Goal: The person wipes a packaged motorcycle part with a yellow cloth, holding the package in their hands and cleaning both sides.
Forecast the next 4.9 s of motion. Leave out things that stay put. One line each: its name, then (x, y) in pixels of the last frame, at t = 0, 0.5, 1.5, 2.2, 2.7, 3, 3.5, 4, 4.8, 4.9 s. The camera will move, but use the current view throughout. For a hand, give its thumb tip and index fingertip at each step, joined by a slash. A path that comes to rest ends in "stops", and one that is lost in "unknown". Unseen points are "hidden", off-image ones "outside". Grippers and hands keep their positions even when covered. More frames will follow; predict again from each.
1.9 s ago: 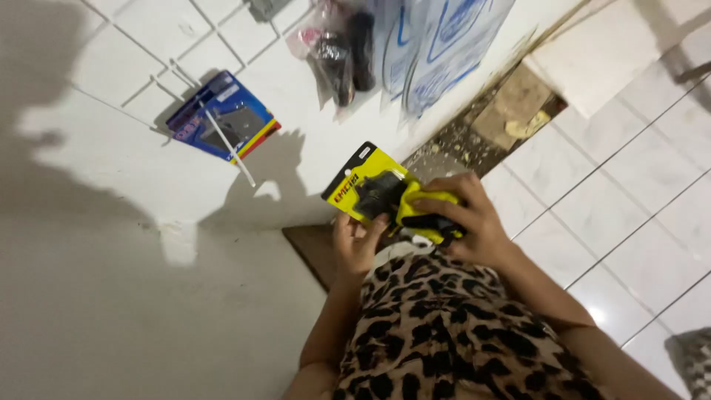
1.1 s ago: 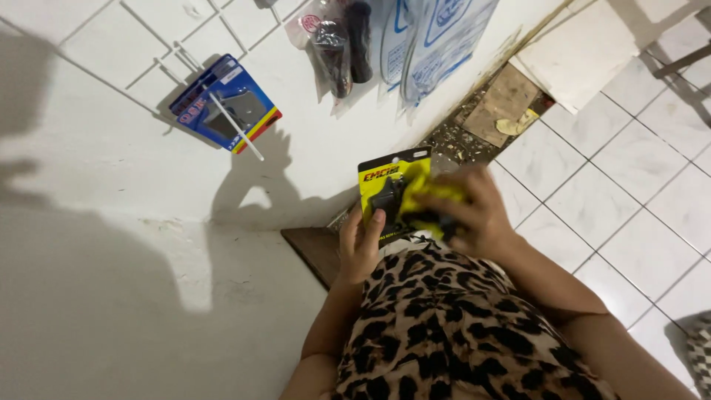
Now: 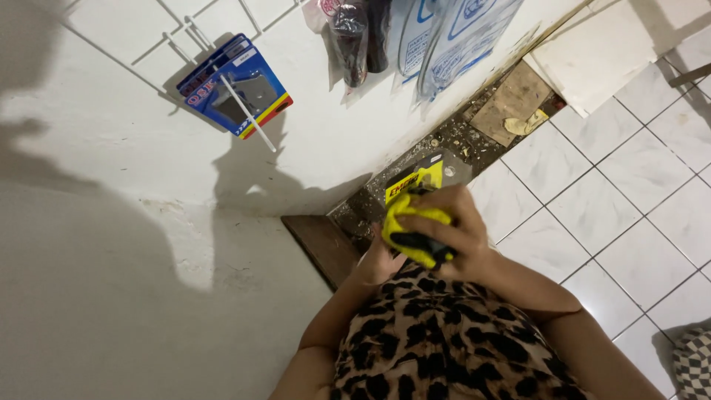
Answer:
yellow brake pad package: (413, 189) (402, 217) (394, 208) (400, 192) (395, 199) (392, 193) (389, 200) (382, 193) (369, 190) (372, 192)
yellow and black cloth: (416, 230) (433, 192) (427, 202) (411, 225) (415, 218) (406, 231) (430, 202) (403, 245) (424, 208) (432, 201)
left hand: (377, 219)/(421, 198) (407, 249)/(383, 215) (391, 245)/(378, 217) (404, 242)/(391, 215) (378, 230)/(408, 203) (354, 215)/(413, 197) (362, 223)/(400, 192) (355, 222)/(413, 179) (342, 212)/(377, 169) (344, 213)/(372, 176)
right hand: (415, 257)/(403, 218) (420, 206)/(423, 175) (413, 221)/(413, 185) (425, 264)/(401, 218) (404, 235)/(403, 203) (424, 270)/(394, 225) (414, 213)/(420, 187) (418, 282)/(389, 237) (413, 225)/(412, 200) (415, 213)/(420, 186)

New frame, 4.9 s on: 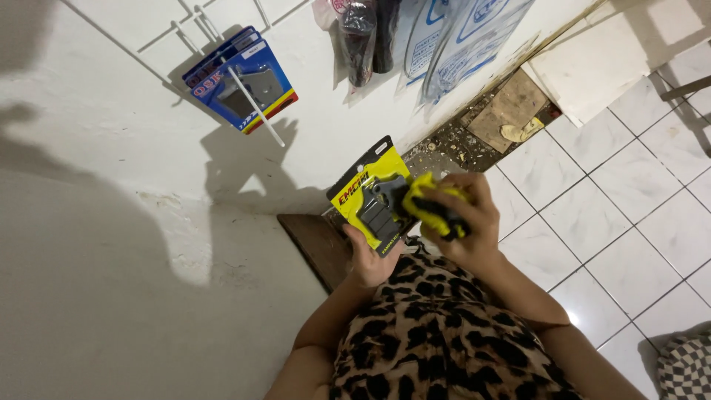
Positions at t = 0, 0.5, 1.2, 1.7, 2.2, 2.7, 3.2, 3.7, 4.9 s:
yellow brake pad package: (378, 197) (398, 206) (408, 205) (408, 207) (401, 220) (400, 214) (400, 219) (405, 229) (405, 224)
yellow and black cloth: (435, 208) (411, 258) (413, 240) (412, 250) (433, 218) (431, 221) (449, 207) (446, 216) (450, 213)
left hand: (348, 217)/(379, 180) (373, 212)/(412, 204) (385, 206)/(419, 195) (384, 227)/(409, 214) (386, 225)/(418, 205) (411, 237)/(409, 200) (394, 252)/(419, 203) (400, 262)/(417, 199) (393, 253)/(408, 222)
right hand: (418, 219)/(424, 193) (432, 294)/(392, 254) (431, 280)/(398, 234) (427, 284)/(394, 244) (441, 259)/(416, 209) (430, 250)/(412, 213) (431, 224)/(427, 200) (433, 228)/(424, 204) (434, 227)/(427, 198)

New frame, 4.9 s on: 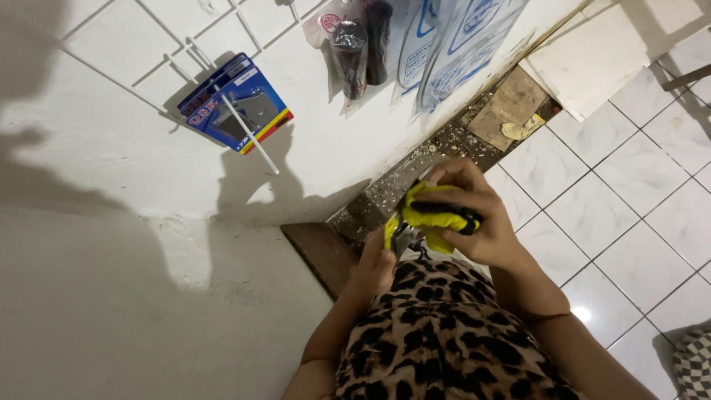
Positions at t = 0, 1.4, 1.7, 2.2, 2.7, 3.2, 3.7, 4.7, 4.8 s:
yellow brake pad package: (400, 226) (389, 212) (400, 215) (404, 210) (403, 209) (384, 195) (372, 193) (387, 190) (386, 190)
yellow and black cloth: (440, 213) (451, 220) (456, 219) (444, 214) (431, 218) (432, 221) (439, 216) (417, 223) (413, 235)
left hand: (389, 254)/(403, 223) (363, 221)/(393, 205) (371, 223)/(399, 215) (388, 235)/(401, 212) (383, 225)/(391, 242) (365, 218)/(384, 190) (384, 224)/(369, 192) (383, 230)/(398, 216) (406, 238)/(395, 231)
right hand: (425, 227)/(416, 199) (432, 240)/(431, 209) (438, 231)/(442, 204) (433, 239)/(428, 204) (424, 247)/(414, 210) (421, 250)/(413, 212) (422, 226)/(422, 204) (416, 259)/(405, 215) (417, 267)/(396, 227)

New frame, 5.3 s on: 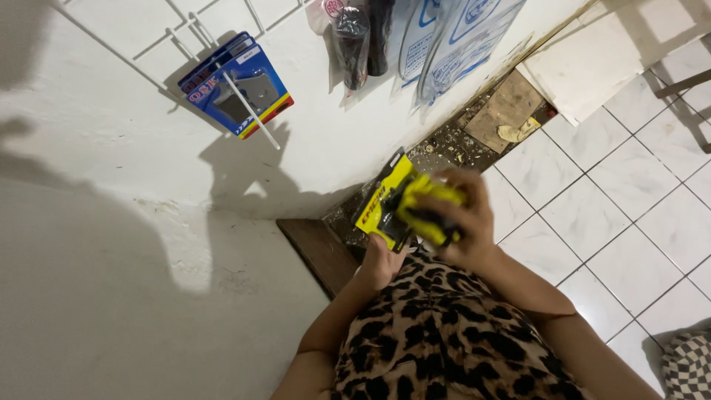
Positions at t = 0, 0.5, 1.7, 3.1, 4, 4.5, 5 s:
yellow brake pad package: (390, 203) (384, 209) (389, 205) (367, 216) (362, 213) (371, 210) (407, 231)
yellow and black cloth: (430, 209) (418, 219) (417, 221) (428, 210) (417, 235) (439, 205) (441, 253)
left hand: (401, 240)/(392, 222) (340, 253)/(342, 230) (366, 221)/(391, 199) (354, 261)/(357, 211) (342, 235)/(371, 168) (342, 234)/(378, 178) (397, 212)/(395, 177)
right hand: (410, 217)/(413, 197) (400, 234)/(399, 210) (399, 241)/(400, 215) (412, 226)/(411, 197) (418, 268)/(397, 228) (424, 213)/(421, 193) (428, 274)/(420, 248)

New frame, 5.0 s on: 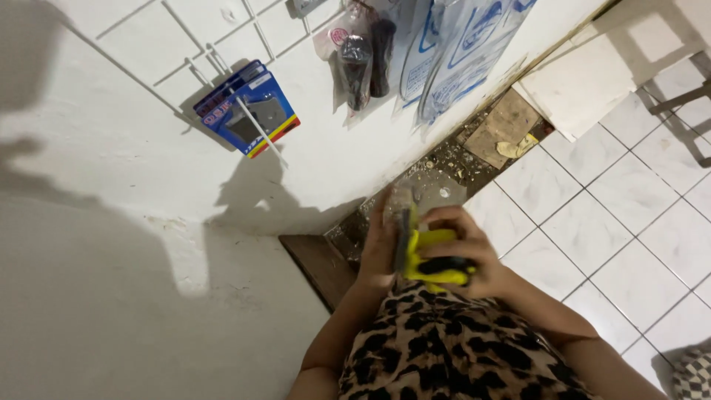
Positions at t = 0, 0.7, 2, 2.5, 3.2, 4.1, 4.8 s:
yellow brake pad package: (404, 238) (397, 234) (396, 214) (386, 214) (377, 208) (390, 220) (417, 232)
yellow and black cloth: (438, 259) (420, 228) (404, 237) (412, 235) (401, 268) (442, 207) (420, 237)
left hand: (394, 218)/(392, 185) (383, 237)/(410, 207) (364, 220)/(400, 204) (349, 206)/(364, 214) (341, 220)/(357, 202) (358, 223)/(386, 203) (394, 221)/(425, 214)
right hand: (426, 280)/(417, 254) (410, 255)/(406, 224) (407, 271)/(385, 235) (409, 269)/(392, 235) (408, 291)/(385, 265) (421, 222)/(423, 192) (405, 251)/(400, 228)

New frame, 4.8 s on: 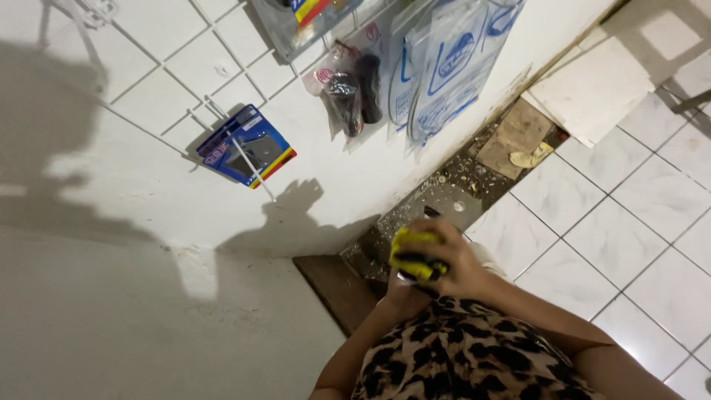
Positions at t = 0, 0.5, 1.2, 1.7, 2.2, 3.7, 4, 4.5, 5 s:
yellow brake pad package: (418, 250) (405, 242) (402, 228) (363, 226) (405, 239) outside outside outside outside
yellow and black cloth: (417, 254) (424, 215) (422, 224) (384, 283) (426, 226) (518, 145) (519, 147) (521, 144) (507, 144)
left hand: (394, 240)/(425, 231) (430, 283)/(417, 236) (387, 235)/(404, 218) (366, 241)/(388, 223) (421, 262)/(412, 241) outside outside outside outside
right hand: (403, 269)/(397, 247) (408, 242)/(408, 207) (416, 242)/(408, 220) (392, 295)/(368, 281) (412, 242)/(412, 220) (512, 146)/(504, 132) (514, 147)/(505, 136) (516, 146)/(504, 136) (506, 151)/(494, 142)

